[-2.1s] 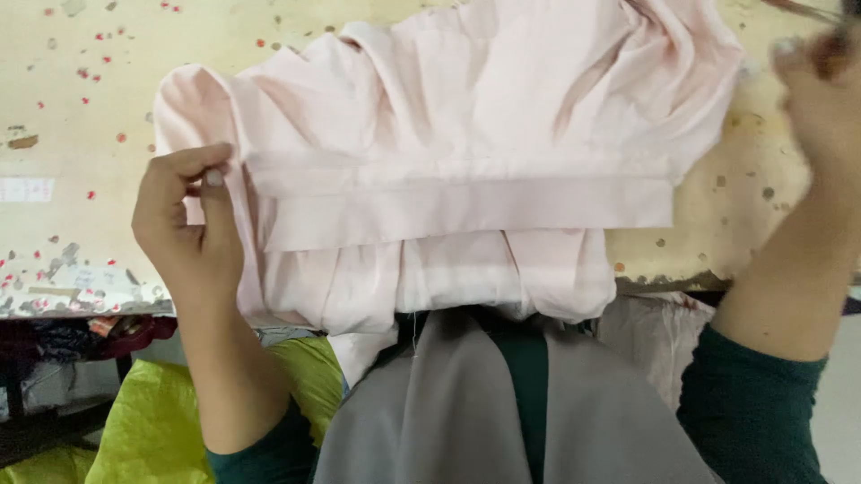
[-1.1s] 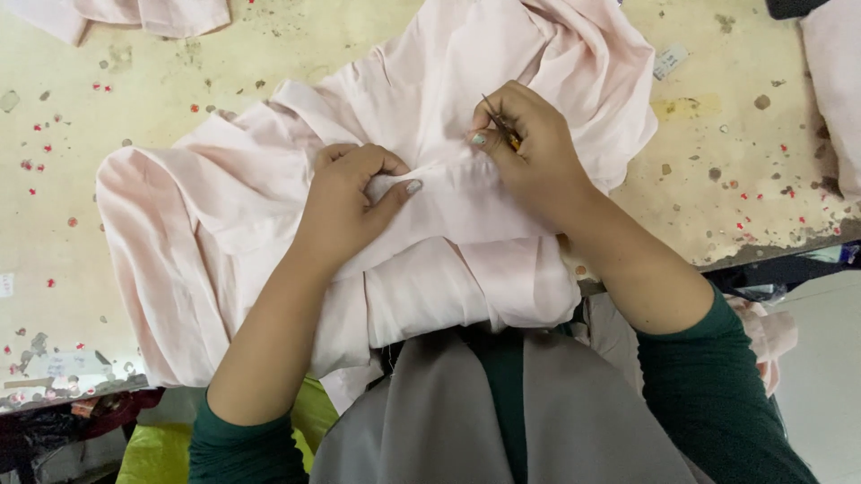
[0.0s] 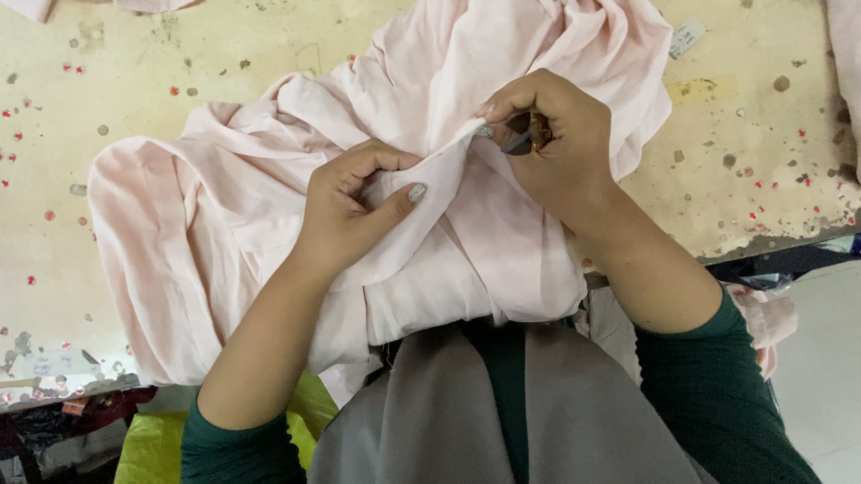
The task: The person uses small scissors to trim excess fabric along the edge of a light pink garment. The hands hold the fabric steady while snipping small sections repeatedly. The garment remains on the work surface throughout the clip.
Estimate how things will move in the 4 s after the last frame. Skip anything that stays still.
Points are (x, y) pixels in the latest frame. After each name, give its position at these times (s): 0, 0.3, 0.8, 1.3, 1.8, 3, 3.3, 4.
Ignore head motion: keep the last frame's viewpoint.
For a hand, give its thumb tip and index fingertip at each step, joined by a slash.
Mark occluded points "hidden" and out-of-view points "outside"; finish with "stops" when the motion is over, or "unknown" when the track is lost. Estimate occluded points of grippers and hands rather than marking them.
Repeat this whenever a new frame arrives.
orange-handled thread snips: (526, 132) (531, 131) (529, 136) (487, 173) (498, 144) (487, 156) (481, 160) (496, 155)
left hand: (419, 185)/(421, 170) (427, 192)/(418, 172) (419, 184)/(422, 167) (433, 191)/(435, 174) (424, 183)/(435, 158) (407, 179)/(417, 157) (411, 181)/(423, 157) (433, 192)/(441, 172)
right hand: (488, 116)/(489, 117) (483, 117)/(489, 117) (473, 126)/(484, 120) (452, 153)/(451, 158) (471, 141)/(452, 137) (466, 163)/(474, 135) (461, 165)/(468, 138) (476, 148)/(457, 152)

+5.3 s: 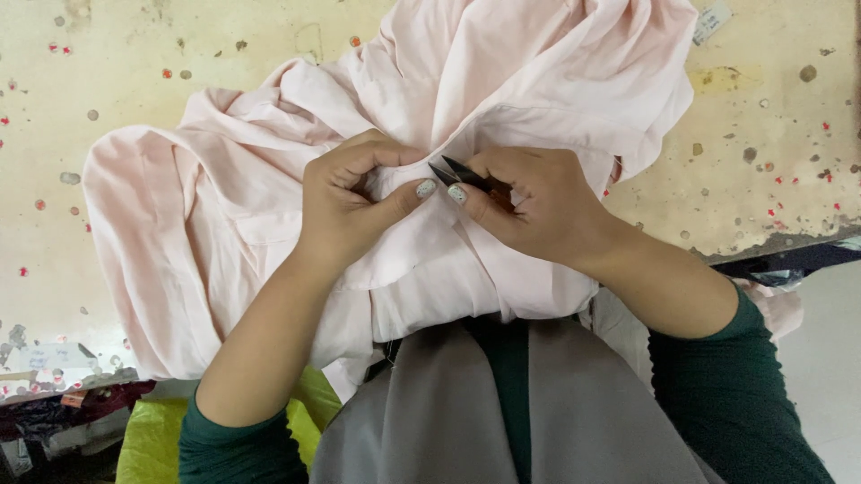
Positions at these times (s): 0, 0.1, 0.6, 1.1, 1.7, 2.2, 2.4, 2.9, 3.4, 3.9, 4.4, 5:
left hand: (436, 186)/(427, 155) (434, 186)/(425, 154) (435, 184)/(426, 155) (437, 187)/(430, 163) (425, 181)/(423, 151) (423, 179)/(421, 149) (418, 178)/(420, 146) (418, 173)/(421, 143) (418, 182)/(423, 151) stops
right hand: (460, 181)/(470, 193) (457, 181)/(471, 194) (457, 178)/(472, 191) (464, 173)/(474, 179) (461, 174)/(474, 185) (466, 172)/(478, 187) (473, 169)/(488, 180) (466, 178)/(484, 182) (465, 175)/(477, 189) stops

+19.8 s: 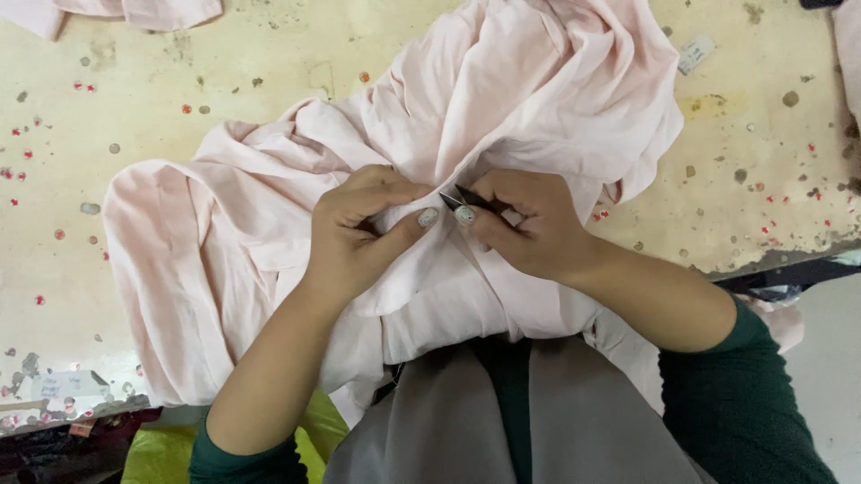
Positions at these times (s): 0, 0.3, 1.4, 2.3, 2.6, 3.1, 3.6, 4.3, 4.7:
orange-handled thread snips: (479, 208) (481, 208) (507, 186) (505, 200) (521, 167) (531, 218) (500, 212) (563, 157) (507, 195)
left hand: (433, 213)/(431, 192) (434, 212)/(434, 186) (425, 218)/(433, 205) (434, 213)/(432, 199) (437, 220)/(442, 204) (444, 219)/(445, 206) (445, 229)/(454, 217) (441, 222)/(444, 208) (431, 213)/(431, 201)
right hand: (464, 207)/(473, 220) (468, 205)/(472, 213) (460, 187)/(462, 182) (460, 230)/(468, 177) (476, 169)/(496, 177) (467, 210)/(470, 204) (470, 223)/(482, 229) (542, 129)/(520, 151) (480, 210)/(500, 173)

